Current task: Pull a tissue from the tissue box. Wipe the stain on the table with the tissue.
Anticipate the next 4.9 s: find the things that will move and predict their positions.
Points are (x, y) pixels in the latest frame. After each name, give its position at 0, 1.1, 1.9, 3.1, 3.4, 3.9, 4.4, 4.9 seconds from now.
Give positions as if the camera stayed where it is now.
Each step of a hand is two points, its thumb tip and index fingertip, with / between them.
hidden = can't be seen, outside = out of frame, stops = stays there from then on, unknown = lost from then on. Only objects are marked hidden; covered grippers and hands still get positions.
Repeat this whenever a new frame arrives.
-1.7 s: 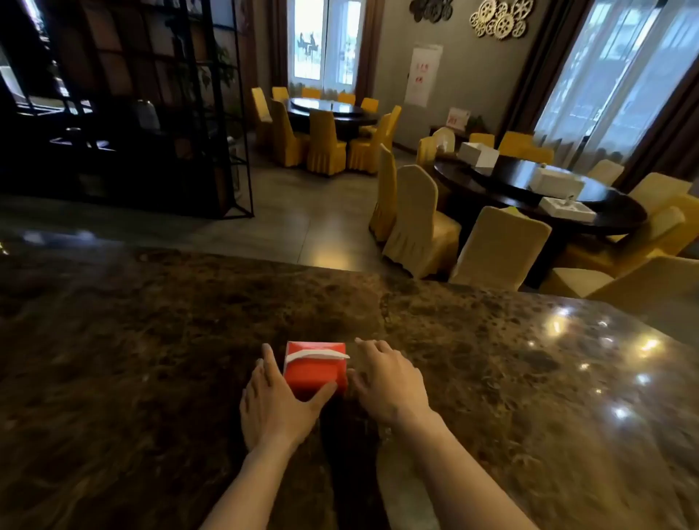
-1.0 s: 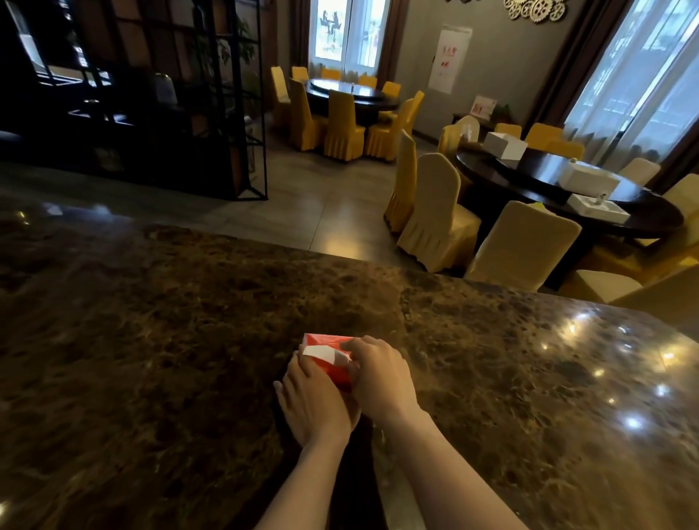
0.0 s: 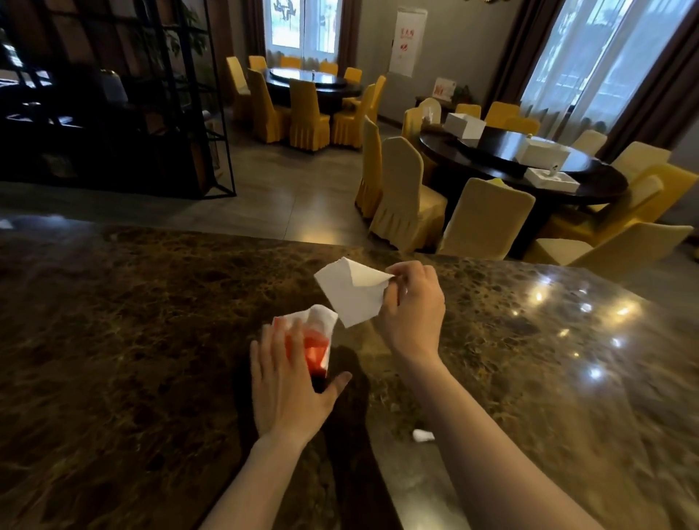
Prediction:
white paper tissue: (353, 290) (431, 437) (417, 440) (473, 428) (466, 426) (442, 430) (454, 424) (454, 422)
left hand: (352, 375)/(295, 316) (385, 460)/(361, 396) stops
right hand: (391, 280)/(390, 271) (414, 456)/(411, 412) (405, 463)/(405, 421) (481, 423)/(480, 419) (483, 448)/(472, 426) (456, 451)/(447, 443) (460, 447)/(450, 444) (460, 438)/(455, 436)

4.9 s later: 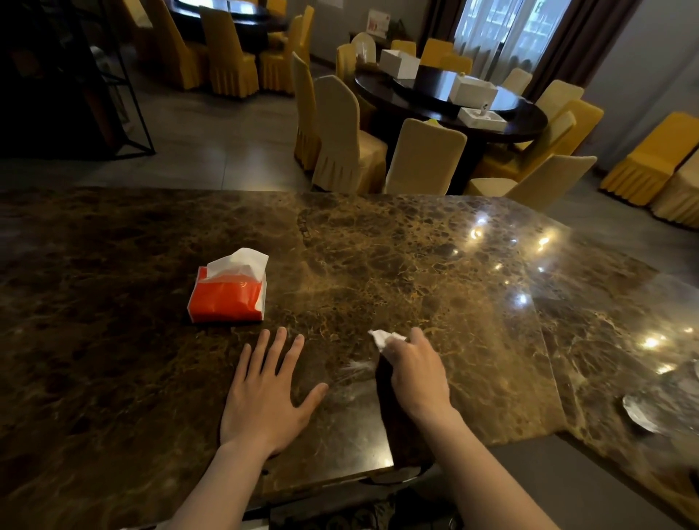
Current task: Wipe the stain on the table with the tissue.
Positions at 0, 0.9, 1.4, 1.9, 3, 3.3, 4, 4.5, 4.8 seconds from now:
white paper tissue: (387, 340) (375, 348) (341, 364) (346, 354) (338, 368) (362, 351) (341, 364) (370, 354) (380, 352)
left hand: (323, 381)/(298, 331) (323, 381)/(298, 331) (322, 382)/(299, 331) (318, 380)/(297, 332) (303, 375)/(296, 332) (303, 375)/(297, 332) (308, 375)/(297, 333) stops
right hand: (393, 353)/(389, 353) (389, 352)/(384, 351) (350, 376)/(339, 364) (351, 373)/(337, 363) (345, 382)/(334, 380) (367, 361)/(356, 353) (351, 381)/(335, 367) (383, 359)/(372, 346) (385, 361)/(376, 349)

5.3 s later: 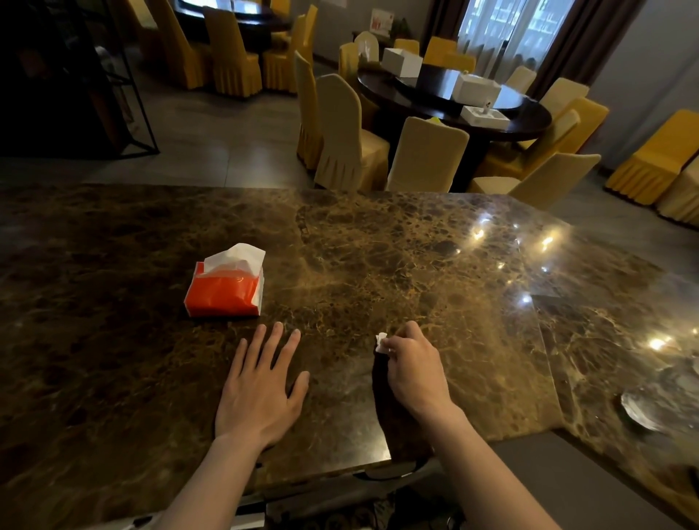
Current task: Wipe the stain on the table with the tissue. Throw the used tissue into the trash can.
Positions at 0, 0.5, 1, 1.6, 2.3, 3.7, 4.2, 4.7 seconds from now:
white paper tissue: (382, 343) (361, 354) (368, 352) (380, 352) (434, 357) (356, 363) (314, 455) outside
left hand: (304, 369)/(295, 328) (303, 371)/(295, 328) (303, 371)/(294, 329) (303, 371)/(293, 327) (304, 372)/(294, 329) (303, 369)/(293, 326) (274, 379)/(258, 333) (226, 416)/(201, 363)
right hand: (394, 353)/(382, 344) (370, 363)/(360, 361) (380, 362)/(369, 362) (395, 361)/(384, 365) (446, 367)/(436, 369) (370, 342)/(345, 349) (310, 446)/(306, 427) outside

